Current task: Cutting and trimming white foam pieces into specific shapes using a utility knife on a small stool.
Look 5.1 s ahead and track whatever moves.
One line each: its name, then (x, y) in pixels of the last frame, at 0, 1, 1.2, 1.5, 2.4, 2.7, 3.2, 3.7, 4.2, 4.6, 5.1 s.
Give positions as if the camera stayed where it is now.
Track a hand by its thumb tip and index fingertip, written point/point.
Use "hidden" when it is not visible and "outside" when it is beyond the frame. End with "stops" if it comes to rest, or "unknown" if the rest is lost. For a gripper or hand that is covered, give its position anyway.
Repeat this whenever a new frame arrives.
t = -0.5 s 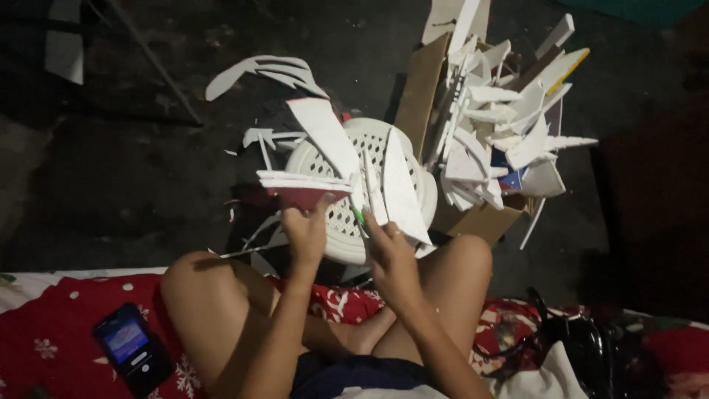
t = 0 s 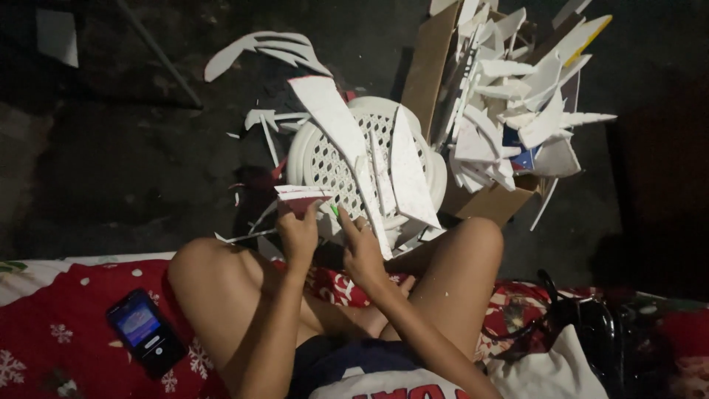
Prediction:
red and white triangular foam stack: (302, 198) (301, 201) (303, 202) (305, 202) (303, 203) (303, 204) (304, 203) (288, 179) (305, 185) (310, 204) (280, 220)
green utility knife: (335, 209) (334, 206) (338, 210) (339, 210) (340, 212) (338, 212) (344, 204) (351, 167) (405, 182) (400, 225) (350, 136)
left hand: (320, 204)/(301, 200) (319, 199)/(304, 197) (319, 199)/(305, 198) (321, 201)/(306, 202) (320, 204)/(301, 203) (323, 201)/(305, 200) (322, 203)/(307, 201) (313, 181)/(289, 172) (320, 192)/(299, 180) (330, 207)/(311, 198) (299, 230)/(284, 220)
right hand: (349, 246)/(338, 209) (352, 245)/(339, 204) (354, 252)/(343, 208) (357, 248)/(343, 210) (358, 252)/(346, 211) (353, 256)/(346, 212) (355, 240)/(352, 203) (344, 192)/(334, 176) (391, 210)/(389, 198) (376, 255)/(386, 226) (323, 169)/(334, 133)

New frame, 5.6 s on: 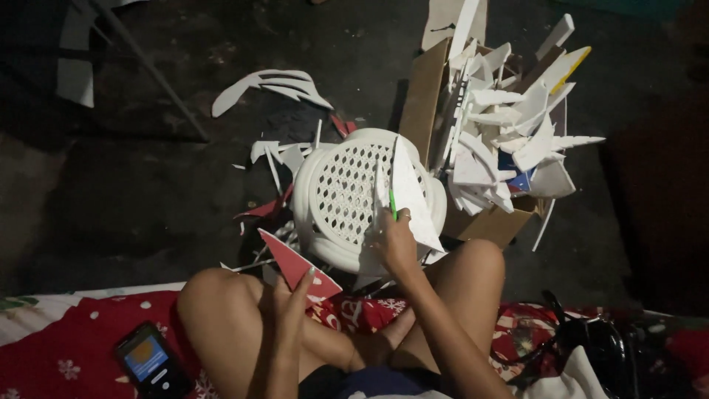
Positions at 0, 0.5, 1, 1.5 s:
red and white triangular foam stack: (297, 267) (295, 273) (313, 250) hidden
green utility knife: (392, 204) (374, 174) (451, 210) (443, 219)
narrow white foam strip: (381, 196) (352, 158) hidden hidden
left hand: (310, 270)/(303, 270) (308, 275)/(302, 275) (329, 257)/(297, 242) (372, 195)/(353, 163)
right hand: (370, 233)/(383, 210) (335, 188)/(355, 167) (425, 227)/(431, 217) (421, 243)/(434, 228)

